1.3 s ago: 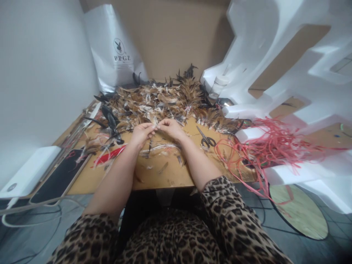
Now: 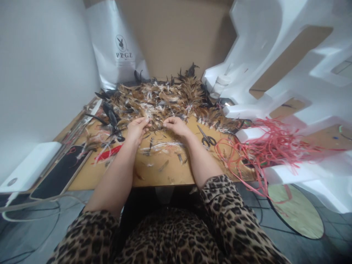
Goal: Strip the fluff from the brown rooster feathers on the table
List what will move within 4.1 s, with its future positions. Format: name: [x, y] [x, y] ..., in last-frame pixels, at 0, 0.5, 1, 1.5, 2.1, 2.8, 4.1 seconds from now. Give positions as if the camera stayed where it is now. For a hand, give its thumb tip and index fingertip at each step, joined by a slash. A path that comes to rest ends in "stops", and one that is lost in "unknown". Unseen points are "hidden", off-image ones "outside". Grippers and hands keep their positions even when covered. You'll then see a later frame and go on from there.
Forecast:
brown rooster feather: [151, 122] [158, 125] [154, 120] [156, 121] [158, 123] [156, 125] [147, 121]
left hand: [150, 120]/[150, 119] [157, 128]/[158, 127] [155, 125]/[155, 124] [156, 124]/[156, 123] [157, 127]/[158, 126] [159, 125]/[157, 125] [143, 116]/[142, 116]
right hand: [163, 125]/[164, 126] [168, 130]/[168, 129] [168, 118]/[169, 121] [158, 120]/[160, 123] [159, 118]/[162, 123] [156, 121]/[157, 122] [157, 129]/[158, 129]

